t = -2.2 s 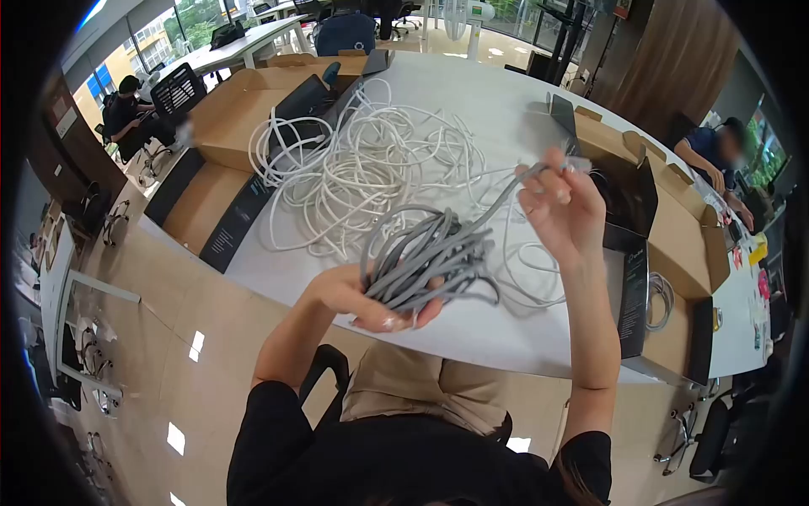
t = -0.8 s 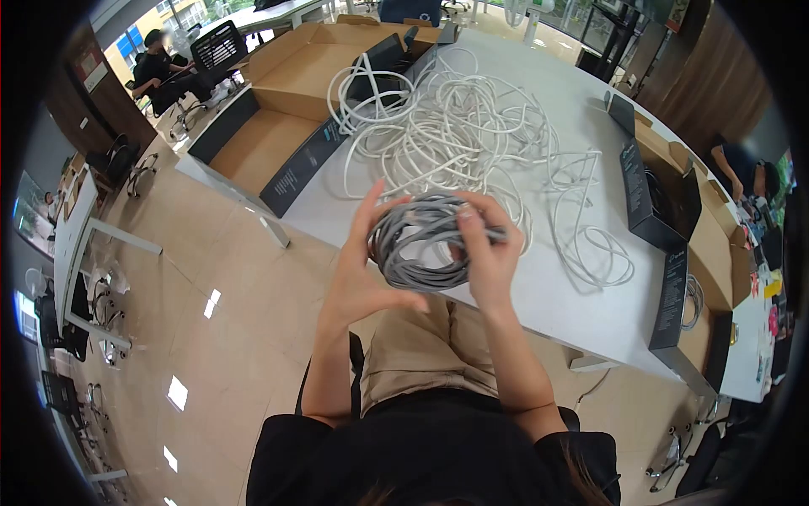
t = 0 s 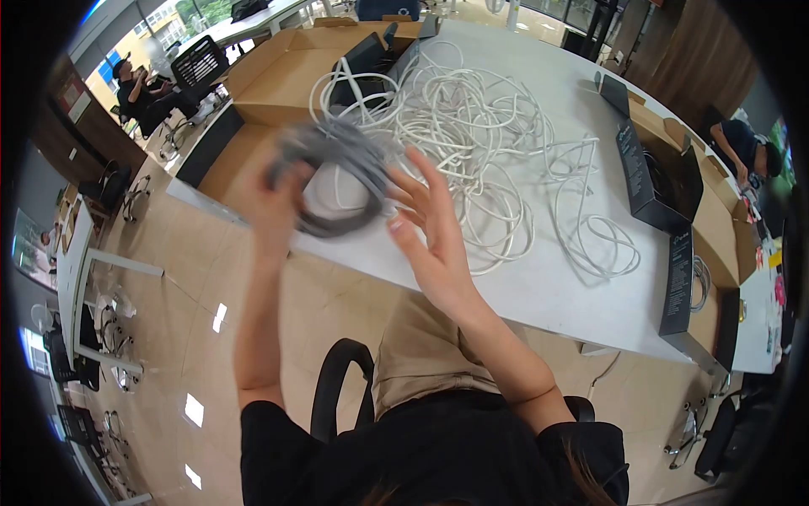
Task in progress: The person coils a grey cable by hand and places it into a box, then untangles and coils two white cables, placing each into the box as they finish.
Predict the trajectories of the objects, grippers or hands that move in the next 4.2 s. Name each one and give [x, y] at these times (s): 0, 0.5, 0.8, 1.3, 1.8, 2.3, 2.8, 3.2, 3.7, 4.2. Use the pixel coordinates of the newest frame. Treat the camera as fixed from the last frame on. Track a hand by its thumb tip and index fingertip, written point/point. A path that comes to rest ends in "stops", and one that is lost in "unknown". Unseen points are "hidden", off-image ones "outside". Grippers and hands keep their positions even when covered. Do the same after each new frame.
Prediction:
large grey cable coil: [331, 180] [262, 160] [261, 157] [268, 148] stops
white cable: [592, 228] [592, 228] [592, 228] [588, 226] [690, 229] [716, 293] [707, 246] [648, 172] [603, 73] [573, 115]
tangled pile of white cables: [453, 137] [453, 137] [453, 137] [453, 137] [445, 128] [457, 108] [498, 103] [538, 98] stops
left hand: [296, 157]/[297, 165] [255, 140]/[244, 166] [259, 134]/[252, 120] [419, 193]/[436, 154] [534, 208]/[549, 179] [557, 157]/[557, 135] [592, 173]/[586, 151] [655, 193]/[656, 163] [580, 55]/[593, 71] [532, 11]/[552, 26]
right hand: [396, 213]/[400, 184] [616, 261]/[609, 253] [620, 255]/[622, 242] [612, 247]/[612, 231] [757, 258]/[757, 246] unknown

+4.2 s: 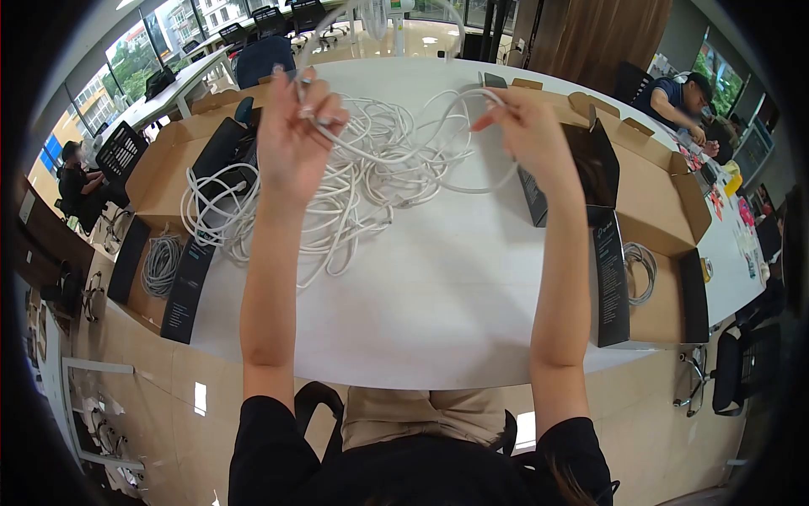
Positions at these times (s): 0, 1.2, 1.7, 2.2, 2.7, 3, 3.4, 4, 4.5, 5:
white cable: [417, 149] [447, 157] [439, 155] [361, 202] [365, 149] [443, 165] [437, 186] [418, 105] [420, 136] [411, 114]
left hand: [283, 74]/[309, 80] [227, 89]/[236, 111] [416, 135]/[428, 150] [328, 106]/[345, 91] [268, 84]/[275, 106] [374, 164]/[378, 186] [385, 169]/[392, 203] [372, 122]/[384, 100] [357, 110]/[381, 107] [317, 81]/[327, 103]
right hand: [496, 107]/[482, 97] [604, 95]/[583, 84] [476, 105]/[448, 79] [425, 221]/[398, 213] [491, 152]/[490, 151] [517, 99]/[513, 95] [479, 129]/[459, 85] [533, 95]/[526, 103] [565, 89]/[546, 91] [567, 75]/[528, 64]

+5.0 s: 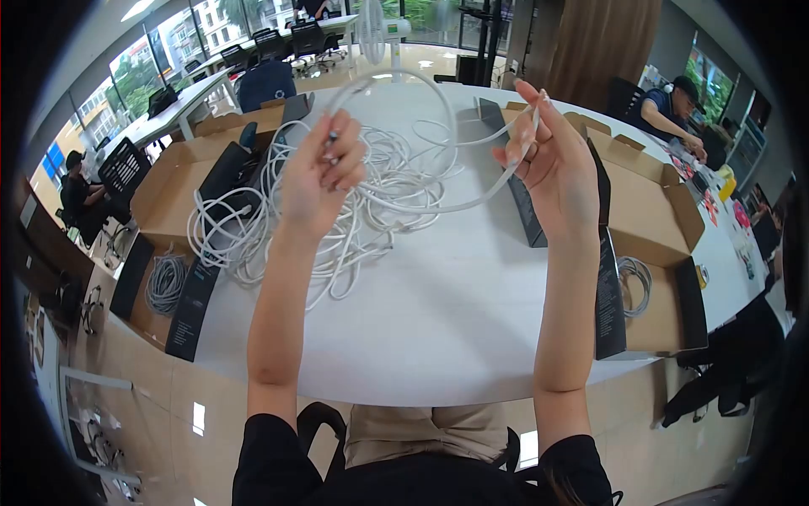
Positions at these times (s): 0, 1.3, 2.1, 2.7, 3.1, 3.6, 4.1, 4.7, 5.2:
white cable: [411, 145] [352, 242] [367, 249] [438, 211] [262, 164] [213, 137] [309, 144] [215, 159] [277, 132]
left hand: [325, 114]/[334, 136] [365, 166]/[396, 165] [401, 166]/[391, 156] [390, 166]/[409, 202] [158, 138]/[155, 140] [149, 150]/[157, 138] [174, 130]/[178, 165] [105, 192]/[101, 183] [304, 135]/[326, 149]
right hand: [553, 105]/[518, 96] [383, 221]/[398, 197] [373, 187]/[376, 209] [419, 168]/[436, 166] [376, 236]/[372, 224] [344, 241]/[326, 229] [378, 208]/[375, 207] [348, 246]/[381, 281] [343, 292]/[382, 284]

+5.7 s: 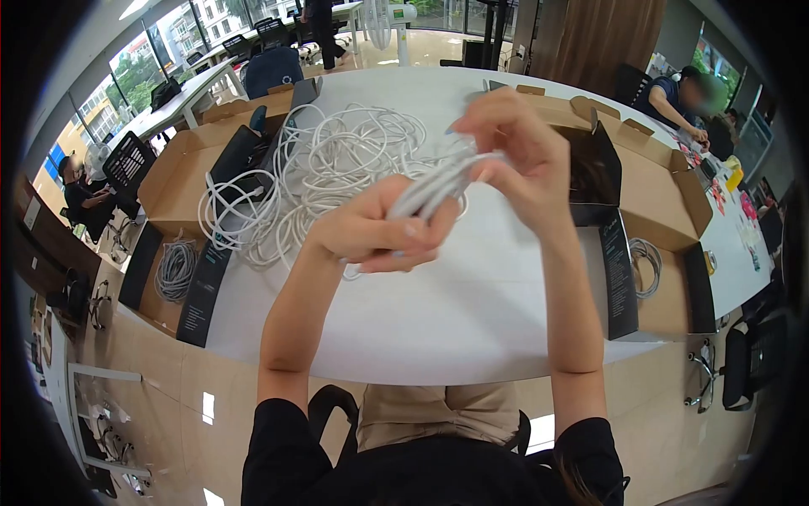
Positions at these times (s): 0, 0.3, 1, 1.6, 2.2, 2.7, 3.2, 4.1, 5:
white cable: [430, 192] [357, 177] [95, 420] [139, 487] [98, 428] [96, 393] [98, 410] [102, 437] [218, 419]
tangled pile of white cables: [341, 164] [341, 164] [341, 164] [374, 350] [422, 222] [452, 197] [448, 214] stops
left hand: [419, 217]/[406, 257] [228, 152]/[258, 246] unknown
right hand: [460, 163]/[464, 132] [383, 205]/[385, 134] [465, 20]/[465, 2] unknown

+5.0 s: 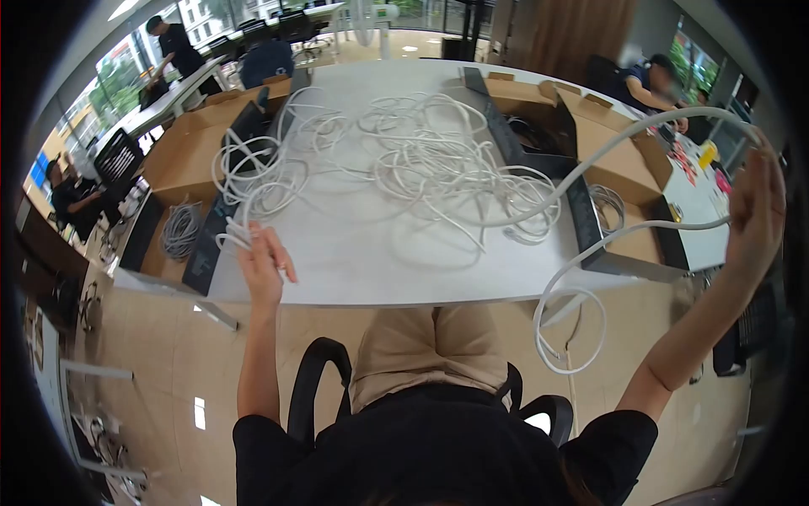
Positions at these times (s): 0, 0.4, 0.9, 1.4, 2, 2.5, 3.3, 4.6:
white cable: [259, 218] [315, 243] [213, 254] [296, 243] [358, 349] [275, 261] [400, 358] [356, 262]
left hand: [253, 231]/[272, 247] [243, 214]/[244, 246] [203, 254]/[229, 248] [336, 227]/[338, 242] [277, 390]/[311, 403] [185, 293]/[181, 267] [306, 383]/[334, 392] [405, 265]/[398, 248]
right hand: [758, 164]/[749, 132] [713, 164]/[715, 139] [608, 296]/[595, 278] [727, 270]/[719, 246] [675, 176]/[668, 163] [486, 316]/[487, 299] [440, 335]/[439, 325] [420, 372]/[408, 350]

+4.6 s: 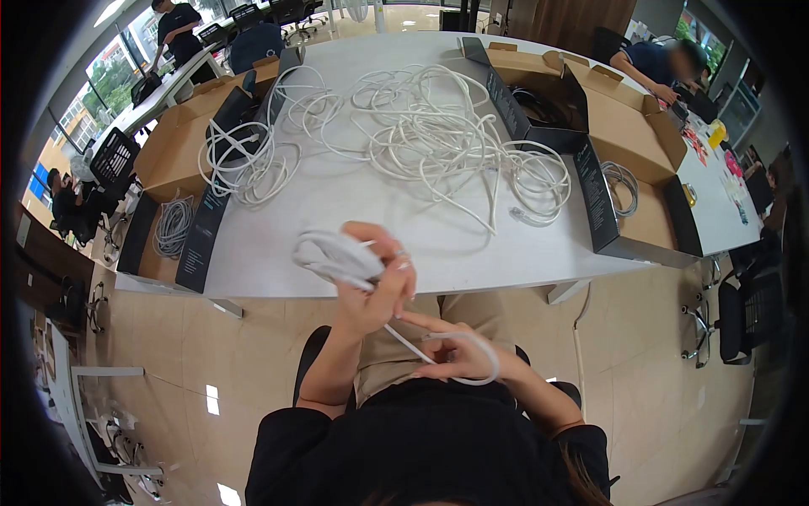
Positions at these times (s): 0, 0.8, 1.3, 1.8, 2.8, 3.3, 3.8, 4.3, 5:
white cable: [344, 259] [447, 315] [453, 342] [430, 269] [633, 263] [678, 229] [661, 211] [644, 220] [620, 197]
small grey cable coil: [618, 188] [618, 188] [618, 188] [618, 188] [618, 188] [618, 188] [621, 198] [647, 143] [140, 226]
left hand: [396, 265]/[388, 245] [464, 355]/[469, 352] [371, 363]/[401, 388] [481, 259]/[467, 251] [628, 253]/[625, 247] [669, 216]/[662, 202] [613, 195]/[607, 179] [629, 123]/[629, 124] [126, 229]/[130, 231]
right hand: [420, 373]/[407, 349] [601, 210]/[592, 221] [579, 187]/[578, 193] [472, 311]/[482, 310] [664, 275]/[655, 254] [686, 226]/[681, 228] [672, 206]/[674, 217] [656, 214]/[663, 223] [639, 174]/[646, 192]

